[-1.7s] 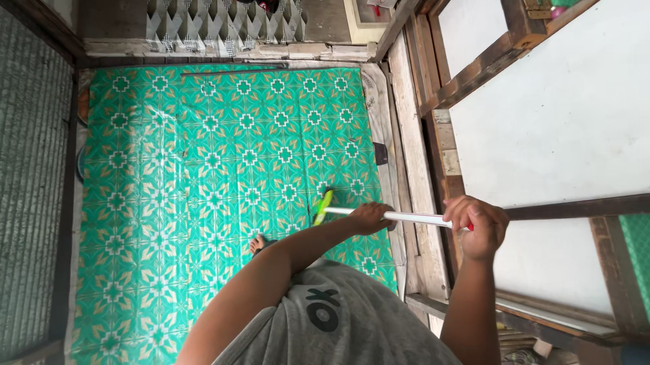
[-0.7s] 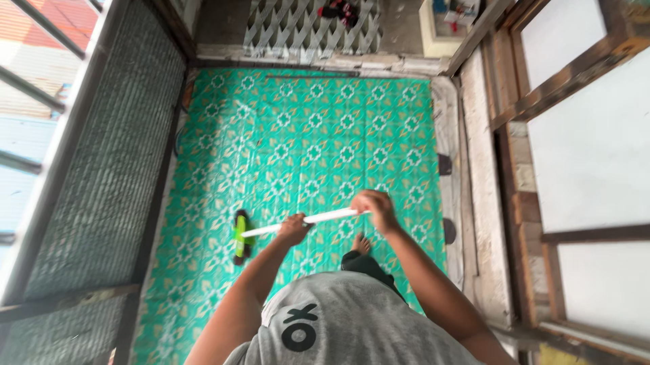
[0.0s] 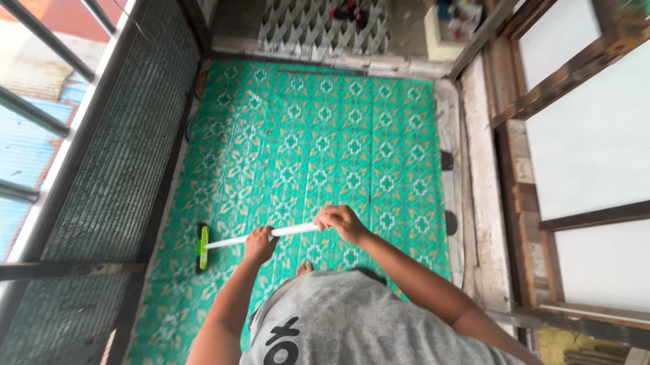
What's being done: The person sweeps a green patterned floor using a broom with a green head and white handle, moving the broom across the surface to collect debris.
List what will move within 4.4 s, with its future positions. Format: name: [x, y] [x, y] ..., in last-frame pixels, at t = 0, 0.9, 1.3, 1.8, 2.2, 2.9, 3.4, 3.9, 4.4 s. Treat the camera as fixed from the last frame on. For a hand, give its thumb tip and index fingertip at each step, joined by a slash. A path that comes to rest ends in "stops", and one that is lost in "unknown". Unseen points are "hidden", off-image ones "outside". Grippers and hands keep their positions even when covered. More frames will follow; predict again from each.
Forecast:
broom with green head and white handle: [276, 232] outside outside [333, 337] [255, 327] outside outside [321, 329] [289, 333]
left hand: [281, 234]/[275, 226] outside outside/[426, 352] [336, 327]/[329, 312] [264, 315]/[255, 305] [437, 364]/[430, 347] [433, 359]/[424, 342] [322, 320]/[314, 311] [295, 323]/[286, 313]
right hand: [323, 216]/[321, 227] outside outside [413, 346]/[412, 362] [312, 327]/[316, 340] outside outside [401, 321]/[391, 332] [352, 330]/[345, 338]

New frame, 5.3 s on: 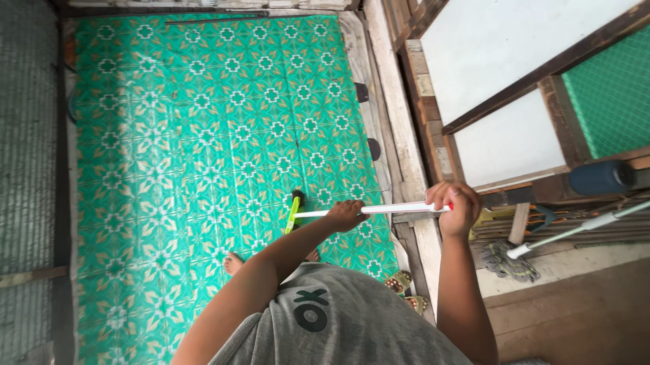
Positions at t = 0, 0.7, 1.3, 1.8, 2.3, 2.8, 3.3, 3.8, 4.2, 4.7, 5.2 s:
broom with green head and white handle: [369, 210] [253, 192] [195, 180] [346, 174] [352, 212] [219, 211] [154, 191] [157, 185] [193, 193] [338, 200] [373, 233]
left hand: [368, 217]/[362, 208] [262, 197]/[255, 193] [206, 187]/[198, 182] [347, 184]/[343, 176] [350, 218]/[343, 210] [229, 213]/[221, 208] [175, 200]/[170, 197] [179, 194]/[173, 192] [208, 201]/[202, 197] [340, 206]/[334, 198] [371, 236]/[363, 230]
right hand: [456, 189]/[449, 205] [311, 158]/[309, 170] [240, 154]/[233, 157] [399, 158]/[393, 149] [429, 202]/[423, 199] [258, 199]/[253, 203] [160, 163]/[157, 169] [165, 159]/[161, 163] [223, 171]/[220, 175] [409, 194]/[396, 204] [450, 224]/[438, 231]

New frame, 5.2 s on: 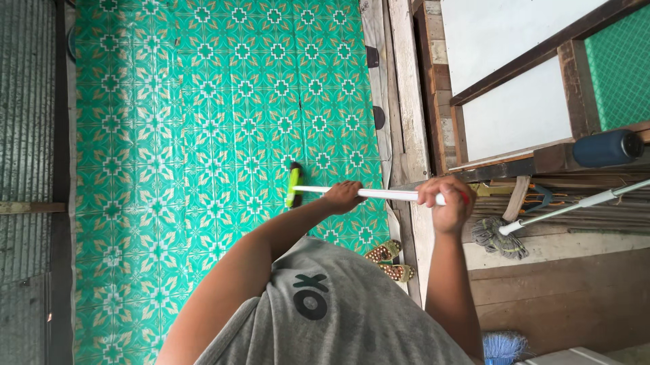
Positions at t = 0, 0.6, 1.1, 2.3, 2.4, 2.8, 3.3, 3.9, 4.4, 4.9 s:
broom with green head and white handle: [367, 193] [238, 179] [137, 168] [171, 192] [210, 200] [351, 244] [326, 235] [171, 217] [152, 212] [157, 226]
left hand: [366, 198]/[359, 191] [247, 183]/[241, 177] [160, 170]/[152, 162] [191, 193]/[186, 186] [225, 203]/[223, 197] [357, 243]/[354, 237] [332, 237]/[329, 228] [191, 215]/[182, 211] [178, 211]/[171, 207] [181, 226]/[173, 222]
right hand: [446, 188]/[432, 195] [289, 165]/[279, 172] [157, 166]/[154, 170] [215, 194]/[208, 196] [267, 210]/[254, 208] [392, 284]/[384, 285] [396, 243]/[386, 243] [197, 209]/[192, 212] [170, 192]/[167, 196] [186, 210]/[181, 213]

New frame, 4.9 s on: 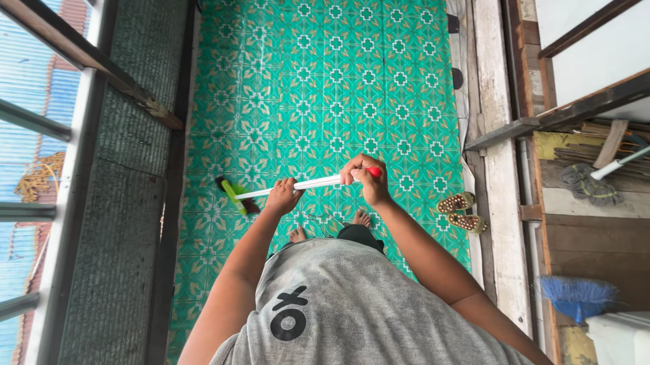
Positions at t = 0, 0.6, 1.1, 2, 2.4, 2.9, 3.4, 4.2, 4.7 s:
broom with green head and white handle: [301, 186] [315, 197] [420, 202] [494, 166] [445, 146] [307, 111] [295, 99] [423, 142] [324, 93]
left hand: [305, 189]/[295, 184] [314, 204]/[309, 192] [405, 204]/[403, 196] [469, 171]/[465, 162] [428, 155]/[425, 146] [309, 122]/[302, 112] [303, 112]/[299, 106] [419, 155]/[412, 148] [320, 102]/[317, 95]
right hand: [356, 170]/[349, 174] [383, 197]/[376, 197] [528, 218]/[511, 226] [602, 173]/[589, 179] [547, 141]/[534, 146] [363, 92]/[353, 101] [354, 71]/[346, 87] [520, 129]/[498, 142] [388, 89]/[374, 93]

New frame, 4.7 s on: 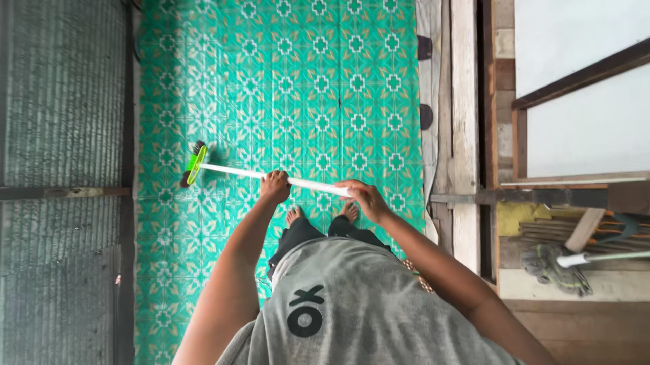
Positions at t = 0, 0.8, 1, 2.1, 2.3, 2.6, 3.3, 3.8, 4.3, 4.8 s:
broom with green head and white handle: [292, 181] [482, 260] [479, 255] [303, 143] [253, 150] [261, 150] [423, 169] [345, 122] [258, 153] [367, 140]
left hand: [293, 180]/[289, 172] [469, 250]/[466, 237] [468, 248]/[462, 234] [308, 150]/[305, 144] [261, 154]/[253, 147] [268, 153]/[261, 147] [425, 176]/[419, 164] [352, 132]/[344, 127] [265, 157]/[256, 152] [374, 148]/[366, 137]
right hand: [353, 188]/[342, 185] [552, 301]/[543, 295] [597, 301]/[575, 291] [359, 126]/[351, 133] [294, 144]/[291, 144] [309, 140]/[304, 138] [507, 173]/[496, 173] [401, 83]/[397, 92] [306, 140]/[304, 136] [432, 105]/[425, 105]

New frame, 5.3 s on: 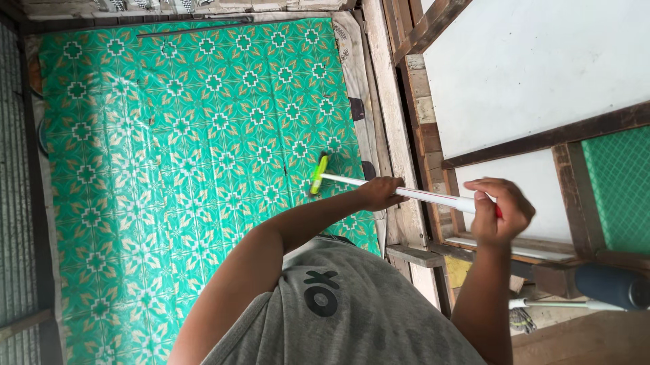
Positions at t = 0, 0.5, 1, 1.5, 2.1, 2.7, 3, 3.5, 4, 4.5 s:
broom with green head and white handle: [403, 192] [289, 175] [314, 144] [309, 150] [138, 151] [273, 122] [283, 125] [147, 161] [253, 121] [283, 135]
left hand: [407, 200]/[400, 188] [294, 180]/[285, 177] [324, 158]/[317, 155] [324, 166]/[319, 161] [156, 159]/[144, 155] [292, 138]/[285, 134] [298, 140]/[292, 137] [161, 169]/[149, 162] [272, 135]/[269, 132] [295, 147]/[291, 143]
right hand: [483, 188]/[477, 186] [344, 166]/[341, 167] [363, 111]/[373, 121] [355, 111]/[351, 122] [165, 142]/[167, 138] [311, 77]/[317, 96] [341, 82]/[333, 93] [182, 146]/[182, 144] [278, 74]/[282, 73] [332, 107]/[329, 108]

